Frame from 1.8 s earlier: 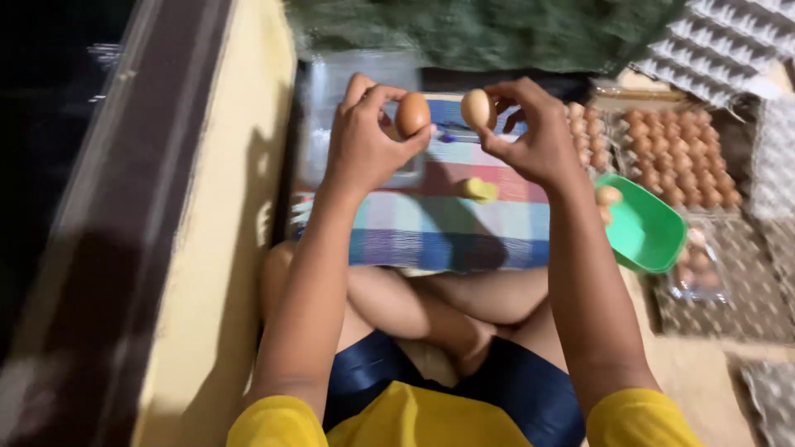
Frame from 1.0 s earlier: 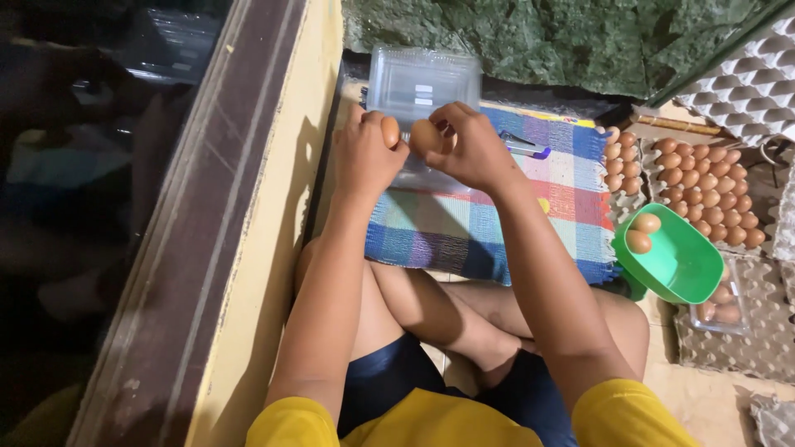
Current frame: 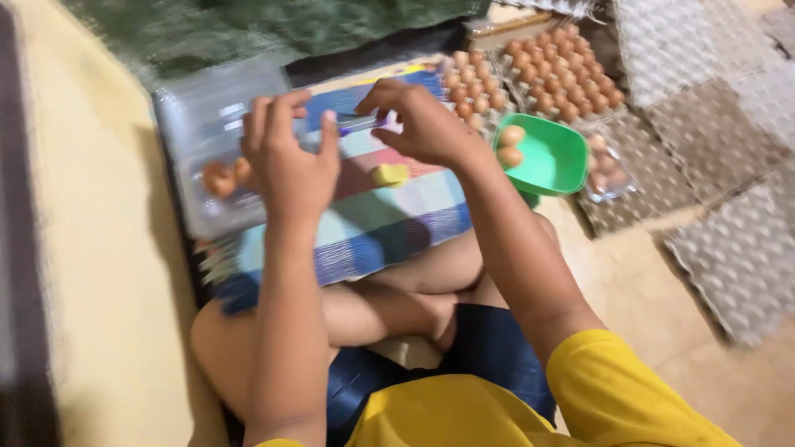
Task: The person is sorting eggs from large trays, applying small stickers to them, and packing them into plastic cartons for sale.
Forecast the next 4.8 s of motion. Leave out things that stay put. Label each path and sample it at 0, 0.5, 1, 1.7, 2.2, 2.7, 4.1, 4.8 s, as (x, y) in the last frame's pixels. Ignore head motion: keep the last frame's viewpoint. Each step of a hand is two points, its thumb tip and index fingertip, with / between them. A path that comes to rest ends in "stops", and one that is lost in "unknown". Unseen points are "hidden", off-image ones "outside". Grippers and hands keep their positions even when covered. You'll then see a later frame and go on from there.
brown egg: (509, 155) hidden hidden (520, 120) (211, 184) (211, 210) (218, 211) (218, 211)
light brown egg: (511, 135) hidden hidden hidden (269, 156) (246, 195) (259, 197) (259, 197)
clear plastic egg carton with sticker: (230, 155) (230, 155) (230, 155) (230, 155) (230, 155) (230, 155) (230, 155) (248, 175)
small purple and metal stapler: (360, 125) (360, 125) (360, 125) (360, 125) (360, 125) (360, 125) (359, 108) (303, 111)
left hand: (324, 115)/(311, 98) (521, 165)/(510, 139) (513, 163)/(504, 150) (527, 138)/(511, 110) (229, 198)/(201, 165) (227, 222)/(205, 197) (141, 146)/(141, 139) (190, 168)/(183, 163)
right hand: (374, 133)/(356, 116) (529, 129)/(518, 116) (516, 152)/(513, 139) (520, 132)/(520, 97) (282, 173)/(259, 134) (242, 214)/(219, 187) (365, 119)/(365, 100) (300, 133)/(307, 119)

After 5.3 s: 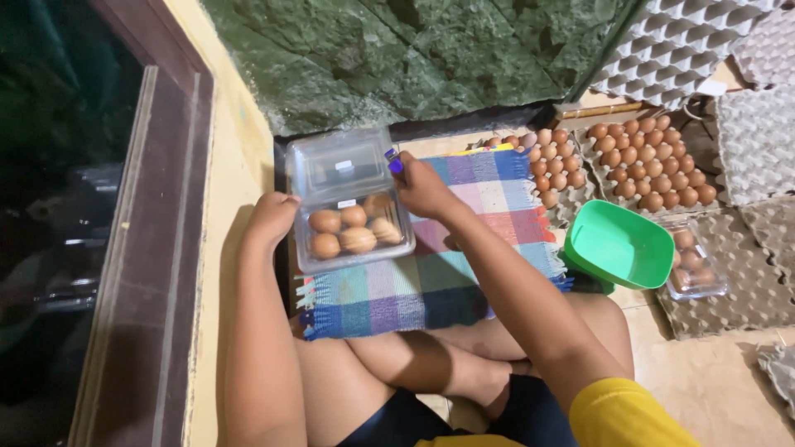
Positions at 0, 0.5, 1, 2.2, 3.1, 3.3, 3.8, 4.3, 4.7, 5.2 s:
dark brown egg: (325, 221) (325, 221) (325, 221) (325, 217) (452, 183) stops
pale tan egg: (386, 230) (386, 230) (386, 230) (391, 228) (510, 198) stops
brown egg: (324, 246) (324, 246) (324, 246) (327, 244) (452, 205) (454, 204) hidden hidden hidden hidden
light brown egg: (358, 240) (358, 240) (358, 240) (361, 238) (482, 202) stops
clear plastic egg carton with sticker: (353, 223) (354, 222) (356, 227) (357, 224) (475, 188) (476, 187) (481, 185) stops
small purple and metal stapler: (394, 163) (397, 162) (417, 167) (416, 174) (542, 153) (541, 157) (546, 160) (546, 166) (569, 188) (563, 197)
left hand: (297, 199)/(300, 205) (289, 196)/(293, 199) (296, 219)/(291, 211) (289, 226)/(290, 226) (436, 193)/(423, 183) (443, 199)/(426, 182) (475, 228)/(483, 212) (486, 217)/(492, 214) (485, 216)/(488, 216) (481, 218)/(483, 223)
right hand: (398, 181)/(400, 177) (400, 181)/(397, 173) (401, 197)/(407, 185) (405, 193)/(408, 193) (528, 171)/(530, 170) (522, 171)/(527, 168) (524, 172)/(530, 171) (527, 174)/(532, 174) (549, 198)/(549, 200) (542, 209)/(539, 210)

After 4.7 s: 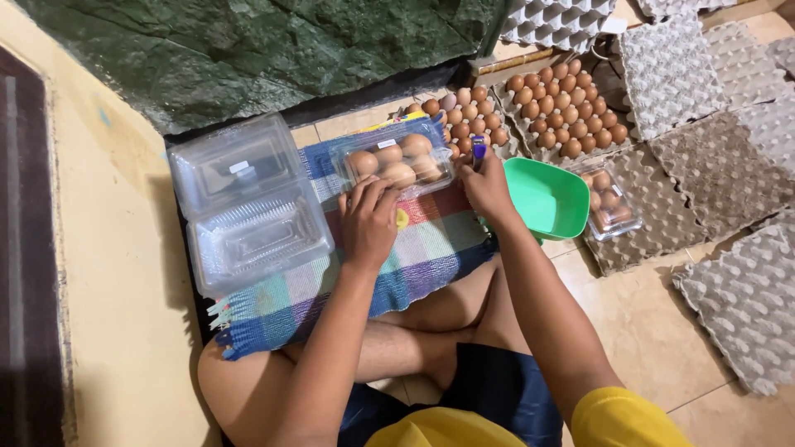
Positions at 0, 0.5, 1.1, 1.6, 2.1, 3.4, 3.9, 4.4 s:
small purple and metal stapler: (478, 151) (474, 162) (435, 220) (423, 217) (418, 211) (412, 209) (415, 216) (417, 215)
right hand: (461, 165)/(461, 167) (456, 177)/(454, 178) (432, 211)/(425, 219) (418, 209)/(412, 220) (412, 197)/(406, 210) (402, 190)/(400, 201) (403, 189)/(403, 203) (406, 189)/(406, 205)

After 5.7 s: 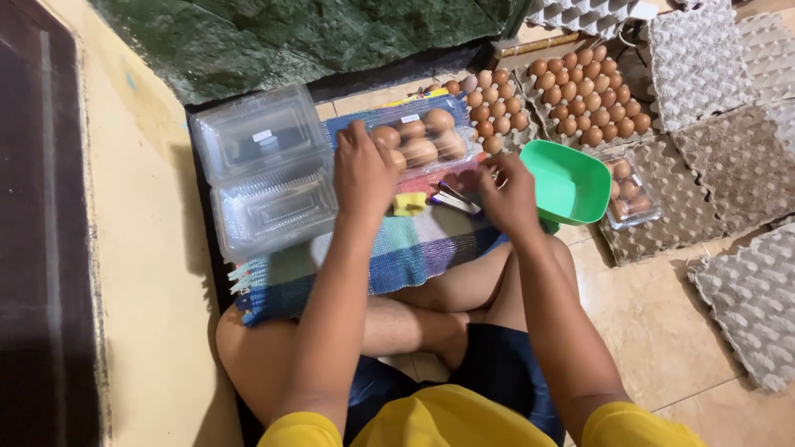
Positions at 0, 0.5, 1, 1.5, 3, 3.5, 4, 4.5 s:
dark brown egg: (386, 137) (382, 135) (405, 119) (659, 105) hidden hidden hidden hidden
pale tan egg: (450, 144) (445, 141) (464, 131) (698, 156) hidden hidden hidden hidden
brown egg: (395, 160) (389, 159) (404, 146) (635, 135) hidden hidden hidden hidden
light brown egg: (419, 151) (414, 150) (434, 139) (663, 144) hidden hidden hidden hidden
clear plastic egg carton with sticker: (416, 138) (411, 137) (433, 124) (679, 131) (682, 296) (677, 293) (677, 293) hidden
left hand: (376, 146)/(364, 129) (375, 156)/(347, 133) (379, 128)/(363, 114) (592, 95)/(606, 93) (645, 282)/(664, 274) (661, 280)/(670, 279) (496, 154)/(494, 148) (524, 105)/(520, 97)
right hand: (482, 170)/(482, 165) (461, 125)/(459, 130) (492, 107)/(494, 114) (764, 142)/(756, 143) (688, 340)/(680, 339) (723, 325)/(738, 328) (641, 207)/(651, 206) (549, 99)/(545, 94)

